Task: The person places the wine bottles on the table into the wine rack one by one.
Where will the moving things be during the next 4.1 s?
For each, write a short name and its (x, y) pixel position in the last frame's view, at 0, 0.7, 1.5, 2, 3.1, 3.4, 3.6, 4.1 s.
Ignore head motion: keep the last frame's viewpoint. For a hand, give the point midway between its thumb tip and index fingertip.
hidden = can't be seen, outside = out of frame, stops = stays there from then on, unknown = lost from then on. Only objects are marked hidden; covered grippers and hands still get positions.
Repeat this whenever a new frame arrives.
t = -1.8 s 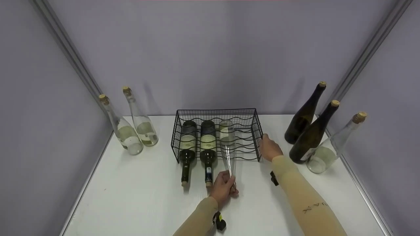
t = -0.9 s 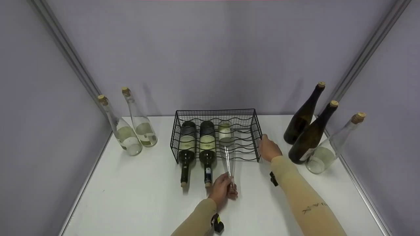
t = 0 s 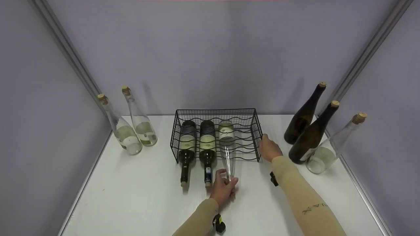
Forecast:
left hand: (231, 174) (231, 175) (230, 174) (231, 175) (221, 194) (203, 178) (190, 161) (168, 136)
right hand: (259, 140) (259, 141) (259, 140) (259, 140) (276, 145) (303, 142) (323, 140) (350, 141)

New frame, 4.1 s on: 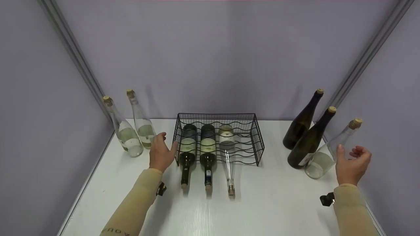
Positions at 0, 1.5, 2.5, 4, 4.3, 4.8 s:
clear glass wine bottle with cork: (328, 154) (329, 153) (327, 158) (296, 160) (287, 158) (279, 158)
right hand: (347, 146) (327, 145) (324, 150) (291, 153) (282, 152) (273, 158)

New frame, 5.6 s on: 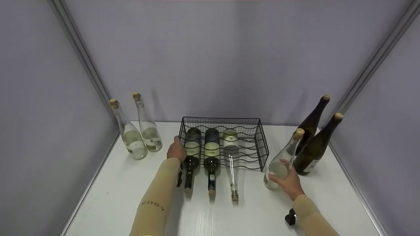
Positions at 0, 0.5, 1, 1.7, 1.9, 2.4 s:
clear glass wine bottle with cork: (282, 164) (281, 164) (282, 164) (281, 165) (279, 167) (274, 170)
left hand: (179, 141) (181, 140) (181, 137) (186, 132) (189, 132) (195, 135)

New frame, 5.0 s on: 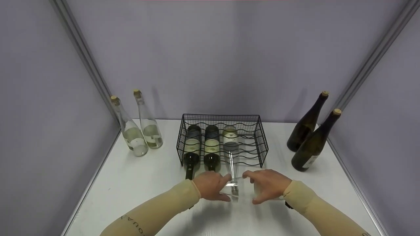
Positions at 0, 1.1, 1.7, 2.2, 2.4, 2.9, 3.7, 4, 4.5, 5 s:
clear glass wine bottle with cork: (246, 187) (244, 184) (245, 182) (248, 187) (250, 187) (252, 188) (247, 186) (247, 178) (249, 168) (251, 162)
left hand: (227, 192) (225, 193) (228, 197) (236, 207) (240, 206) (247, 208) (249, 199) (248, 191) (255, 182) (255, 173)
right hand: (246, 190) (249, 182) (267, 141) (263, 137) (263, 136) (264, 141) stops

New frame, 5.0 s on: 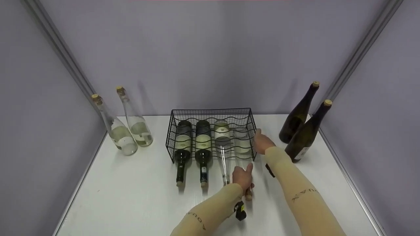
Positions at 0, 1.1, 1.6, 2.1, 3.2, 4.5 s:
left hand: (247, 168) (243, 160) (244, 162) (252, 172) (249, 175) (250, 180)

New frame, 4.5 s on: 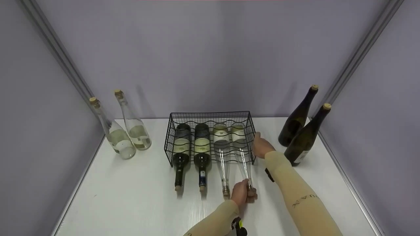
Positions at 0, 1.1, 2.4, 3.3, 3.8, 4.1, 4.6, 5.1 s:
left hand: (249, 185) (250, 183) (250, 184) (252, 187) (245, 197) (231, 193) (198, 176) (170, 155)
right hand: (256, 139) (256, 138) (256, 138) (256, 138) (255, 138) (254, 140) (265, 138) (301, 136)

